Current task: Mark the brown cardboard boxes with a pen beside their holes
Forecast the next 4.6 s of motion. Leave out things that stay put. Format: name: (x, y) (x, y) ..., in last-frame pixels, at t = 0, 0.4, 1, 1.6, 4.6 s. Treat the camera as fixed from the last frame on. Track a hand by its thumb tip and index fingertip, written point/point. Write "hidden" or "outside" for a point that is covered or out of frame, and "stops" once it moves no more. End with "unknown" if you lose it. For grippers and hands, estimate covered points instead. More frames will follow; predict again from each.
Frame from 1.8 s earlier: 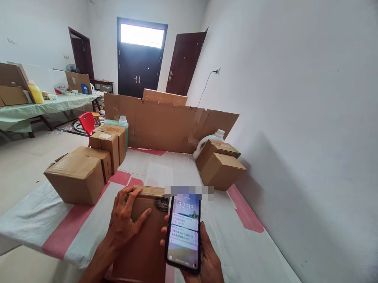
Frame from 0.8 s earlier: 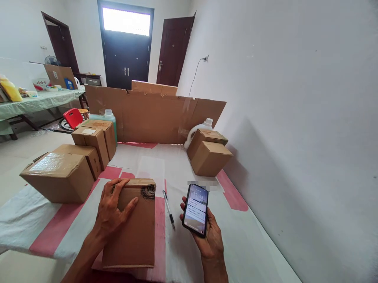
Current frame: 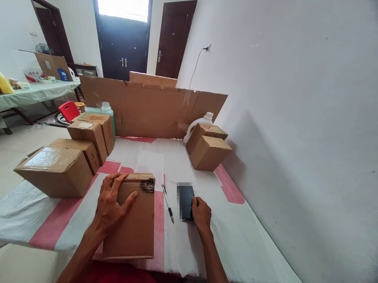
black and clear pen: (168, 204) (165, 198) (170, 193) (164, 189) (164, 200)
large brown cardboard box with a corner hole: (131, 218) (129, 220) (124, 222) (130, 218) (219, 167)
taped brown cardboard box with a torn corner hole: (53, 172) (53, 172) (53, 172) (53, 172) (76, 184)
left hand: (133, 189)/(129, 175) (133, 191)/(128, 176) (133, 192)/(128, 176) (131, 191)/(127, 176) (71, 221)/(69, 209)
right hand: (195, 198)/(193, 204) (168, 208)/(172, 211) (154, 189)/(153, 188) (168, 200)/(170, 205) (98, 198)/(99, 186)

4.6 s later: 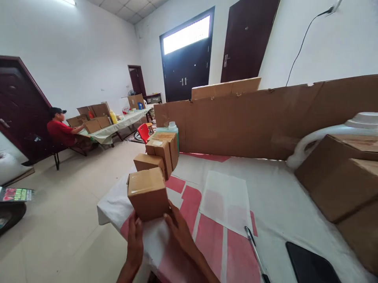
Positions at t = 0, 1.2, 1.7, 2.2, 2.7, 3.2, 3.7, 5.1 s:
black and clear pen: (257, 254) (257, 254) (257, 254) (257, 254) (257, 254) (257, 254) (309, 270) (293, 275)
taped brown cardboard box with a torn corner hole: (148, 193) (177, 197) (198, 202) (228, 217) (224, 231) (212, 237) (211, 255) (223, 266)
left hand: (145, 229)/(143, 216) (163, 211)/(163, 205) (169, 203)/(174, 194) (207, 206)/(189, 186) (212, 207)/(208, 192) (222, 209)/(215, 197) (207, 213)/(215, 212) (223, 228)/(226, 224)
right hand: (166, 216)/(166, 202) (195, 204)/(185, 193) (221, 196)/(217, 180) (257, 228)/(253, 232) (238, 267)/(246, 252) outside (285, 261)/(286, 277) (274, 265)/outside

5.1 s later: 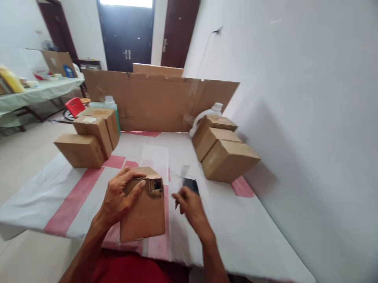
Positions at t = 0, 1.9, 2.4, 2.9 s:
black smartphone: (191, 188) hidden hidden (168, 226)
taped brown cardboard box with a torn corner hole: (142, 206) (126, 212) (126, 209) (132, 209)
left hand: (143, 181)/(146, 178) (136, 184)/(140, 181) (135, 183)/(140, 180) (134, 181)/(139, 177)

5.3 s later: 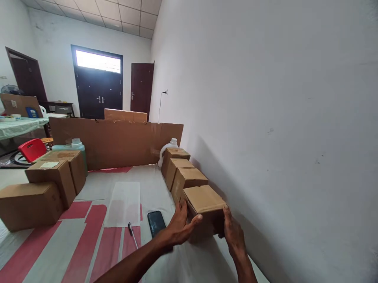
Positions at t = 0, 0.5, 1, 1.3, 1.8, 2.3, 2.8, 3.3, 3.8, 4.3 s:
black and clear pen: (133, 236) (133, 236) (133, 236) (133, 236) (133, 236) (133, 236) (133, 236) (132, 246) (132, 232) (139, 225)
flat brown cardboard box with a circled hole: (30, 206) (30, 206) (30, 206) (38, 218) (82, 230) (107, 206) (93, 228) (94, 257) (104, 256) (105, 258)

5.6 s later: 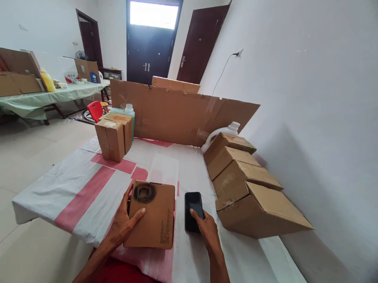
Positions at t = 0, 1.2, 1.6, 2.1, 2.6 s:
black smartphone: (194, 211) (150, 221) (155, 226) (190, 207) (188, 208)
flat brown cardboard box with a circled hole: (151, 215) hidden (138, 206) (144, 211) (141, 203)
right hand: (192, 208)/(193, 214) (162, 212)/(144, 211) (167, 216)/(146, 216) (198, 198)/(192, 206) (192, 206)/(193, 208)

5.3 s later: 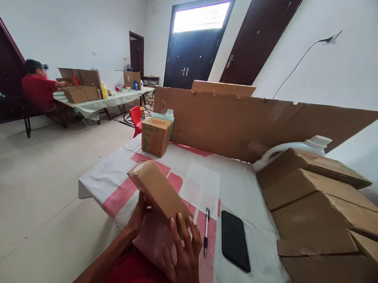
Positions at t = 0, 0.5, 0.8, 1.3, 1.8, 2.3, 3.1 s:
black and clear pen: (206, 232) (206, 232) (206, 232) (206, 232) (206, 232) (206, 232) (265, 242)
narrow brown cardboard box with a white label: (159, 193) (160, 206) (167, 210) (169, 172) (168, 179) (186, 244) (180, 244)
left hand: (145, 195)/(157, 199) (144, 212)/(140, 193) (150, 223)/(148, 199) (156, 159)/(162, 162) (158, 161)/(162, 171) (185, 218)/(176, 178) (183, 224)/(179, 190)
right hand: (169, 240)/(172, 220) (166, 242)/(173, 216) (182, 229)/(177, 205) (187, 161)/(170, 159) (165, 184)/(164, 172) (177, 240)/(171, 218) (226, 223)/(223, 225)

